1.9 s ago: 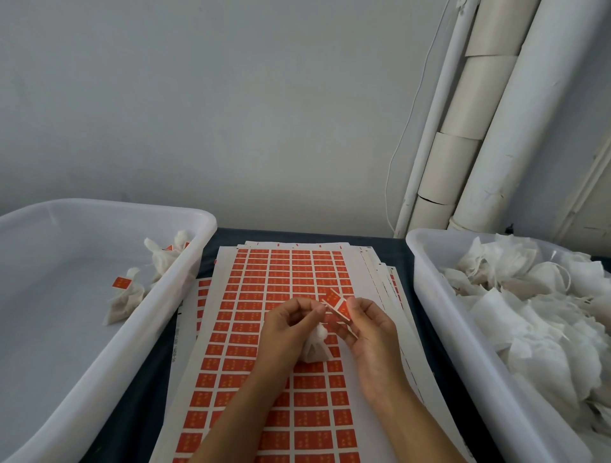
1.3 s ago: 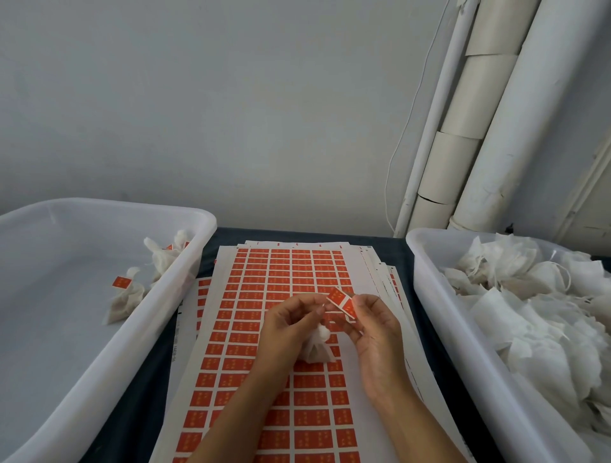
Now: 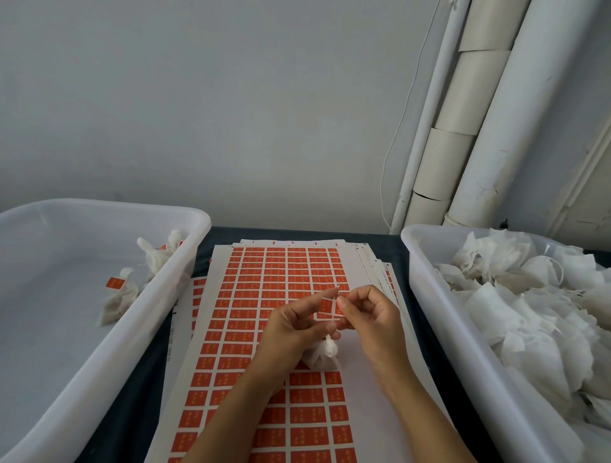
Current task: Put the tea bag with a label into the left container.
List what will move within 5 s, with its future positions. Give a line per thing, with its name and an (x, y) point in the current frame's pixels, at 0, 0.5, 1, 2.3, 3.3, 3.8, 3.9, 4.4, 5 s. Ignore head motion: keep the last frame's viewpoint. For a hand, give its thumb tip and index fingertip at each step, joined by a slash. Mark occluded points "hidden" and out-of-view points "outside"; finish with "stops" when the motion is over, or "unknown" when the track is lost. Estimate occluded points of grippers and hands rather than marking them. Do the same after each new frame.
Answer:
white tea bag: (322, 355) (322, 356) (323, 356) (303, 366) (308, 376) (305, 379) stops
red sticker label: (329, 305) (330, 307) (329, 309) (331, 314) (323, 314) (331, 323) (332, 326) stops
left hand: (335, 323)/(340, 292) (337, 324)/(341, 293) (338, 327)/(342, 291) (325, 310)/(333, 327) (322, 311)/(341, 319) (325, 334)/(330, 333) (324, 335)/(330, 331) (318, 333)/(328, 335) (333, 332)/(338, 328)
right hand: (339, 296)/(342, 299) (336, 300)/(343, 297) (332, 300)/(334, 304) (326, 307)/(324, 292) (330, 319)/(323, 328) (339, 328)/(343, 343) (337, 327)/(344, 344) (340, 333)/(340, 350) (331, 333)/(324, 329)

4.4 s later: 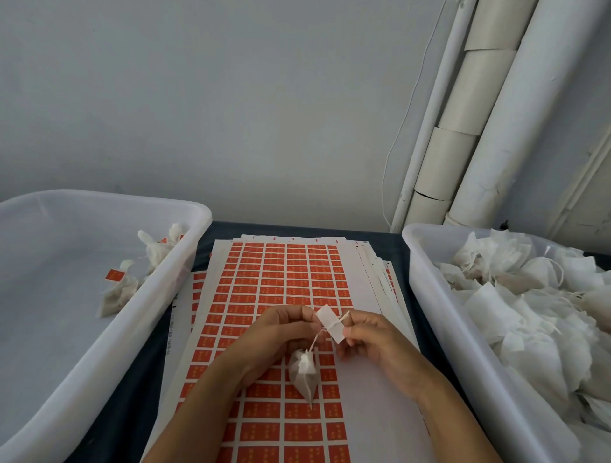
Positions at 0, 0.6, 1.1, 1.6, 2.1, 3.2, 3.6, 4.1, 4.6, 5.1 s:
left hand: (318, 329)/(328, 331) (334, 328)/(338, 325) (327, 333)/(337, 338) (326, 313)/(335, 333) (326, 330)/(328, 340) (336, 321)/(340, 332) (332, 329)/(331, 338) (334, 333)/(335, 338) (322, 311)/(334, 328) (314, 391)/(325, 360)
right hand: (340, 329)/(340, 346) (331, 329)/(324, 325) (339, 329)/(332, 299) (334, 327)/(335, 327) (333, 318)/(331, 323) (328, 314)/(332, 316) (326, 315)/(330, 317) (326, 311)/(328, 327) (325, 314)/(321, 327) (341, 309)/(340, 340)

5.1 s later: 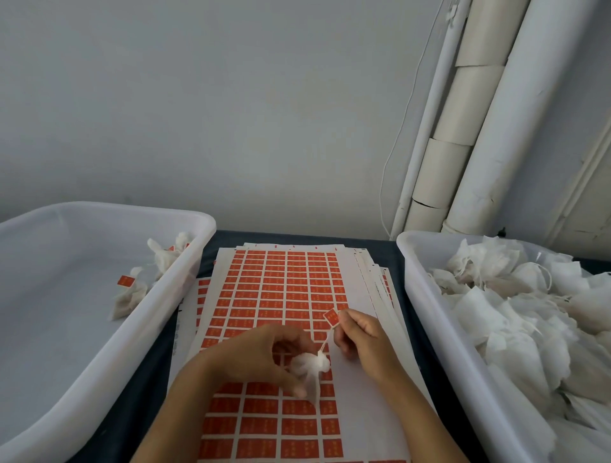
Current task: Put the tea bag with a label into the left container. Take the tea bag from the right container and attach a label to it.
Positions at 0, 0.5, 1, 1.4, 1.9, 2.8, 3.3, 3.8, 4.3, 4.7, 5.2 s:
white tea bag: (307, 372) (291, 310) (192, 214) (183, 227) (173, 242) stops
white tea bag: hidden hidden hidden hidden hidden hidden (437, 256) (341, 297) (325, 313) (315, 303) (352, 265)
white tea bag: hidden hidden hidden hidden hidden hidden hidden hidden (343, 312) (364, 265) (436, 259)
left hand: (309, 389)/(321, 360) (296, 303)/(293, 302) (185, 210)/(183, 213) (172, 232)/(152, 217) (336, 255)/(333, 243) (432, 284)/(412, 254) (445, 236)/(435, 233) (354, 277)/(339, 270) (336, 294)/(328, 292) (336, 275)/(325, 277) (361, 236)/(353, 238)
right hand: (336, 312)/(335, 341) (290, 302)/(295, 292) (204, 215)/(205, 210) (219, 230)/(208, 218) (358, 233)/(341, 226) (432, 287)/(442, 287) (433, 222)/(425, 216) (345, 263)/(345, 257) (354, 292)/(356, 290) (387, 244)/(386, 246) (457, 246)/(455, 234)

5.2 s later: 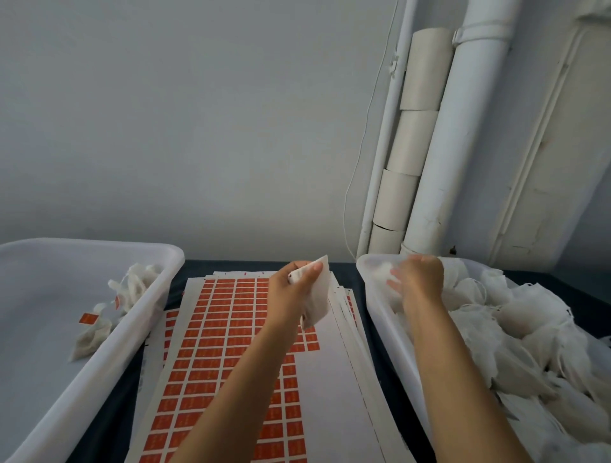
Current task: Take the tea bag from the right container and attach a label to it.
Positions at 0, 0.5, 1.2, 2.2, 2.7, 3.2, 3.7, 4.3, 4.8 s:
white tea bag: (313, 290) (276, 328) (272, 347) (271, 354) (267, 345) (260, 336) (275, 339) (276, 341) (278, 349)
left hand: (320, 263)/(313, 265) (271, 296)/(275, 303) (283, 321)/(279, 317) (288, 326)/(284, 325) (278, 316)/(274, 316) (265, 304)/(290, 311) (270, 318)/(282, 306) (278, 326)/(269, 326) (285, 330)/(283, 316)
right hand: (404, 268)/(403, 257) (263, 320)/(269, 301) (282, 320)/(285, 322) (281, 332)/(286, 331) (303, 321)/(310, 326) (292, 321)/(297, 322) (282, 333)/(280, 324) (276, 328)/(280, 327) (276, 327)/(278, 323)

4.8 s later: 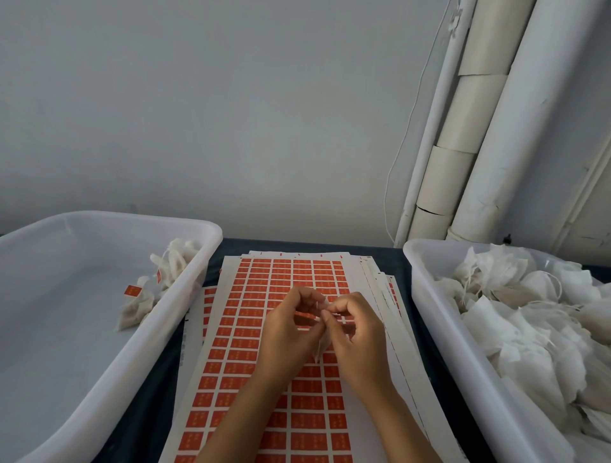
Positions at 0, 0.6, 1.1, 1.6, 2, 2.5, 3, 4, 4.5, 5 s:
white tea bag: (322, 336) (322, 342) (312, 339) (315, 336) (320, 335) (308, 340) (304, 342) (316, 341) stops
left hand: (328, 315)/(327, 301) (321, 314)/(318, 297) (312, 314)/(312, 305) (318, 316)/(323, 310) (334, 318)/(333, 316) (319, 305)/(320, 320) (317, 311)/(318, 331) (326, 314)/(332, 338) (320, 312)/(322, 338) (322, 314)/(323, 340)
right hand: (319, 312)/(322, 308) (334, 301)/(325, 308) (316, 318)/(317, 310) (328, 314)/(327, 315) (326, 316)/(327, 308) (336, 317)/(348, 314) (320, 325)/(319, 295) (331, 318)/(334, 327) (375, 321)/(369, 321) (352, 334)/(355, 324)

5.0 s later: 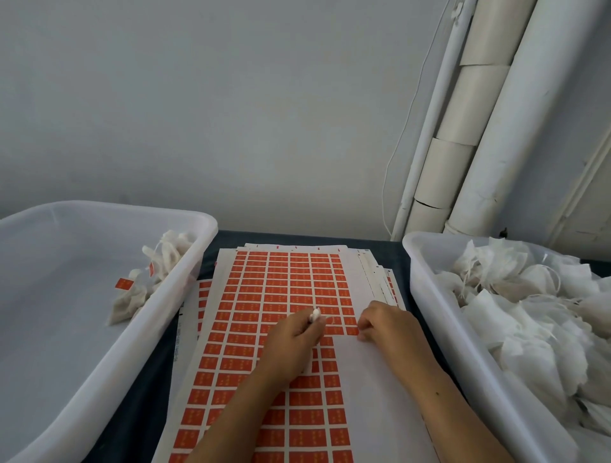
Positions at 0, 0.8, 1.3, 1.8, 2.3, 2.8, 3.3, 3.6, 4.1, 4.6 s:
white tea bag: (312, 338) (313, 339) (313, 339) (313, 339) (311, 344) (311, 352) (318, 343) (320, 331) (315, 329) (313, 330)
left hand: (321, 308)/(321, 334) (322, 310)/(322, 335) (322, 310)/(322, 335) (323, 310)/(323, 334) (318, 314)/(321, 340) (319, 321)/(318, 350) (322, 315)/(320, 342) (321, 314)/(322, 338) (316, 310)/(318, 336) (314, 311)/(317, 336)
right hand: (350, 328)/(353, 318) (345, 336)/(347, 318) (343, 335)/(343, 317) (341, 345)/(335, 314) (337, 332)/(337, 308) (348, 357)/(336, 327) (347, 356)/(333, 327) (344, 351)/(335, 323) (337, 321)/(344, 319) (343, 323)/(340, 316)

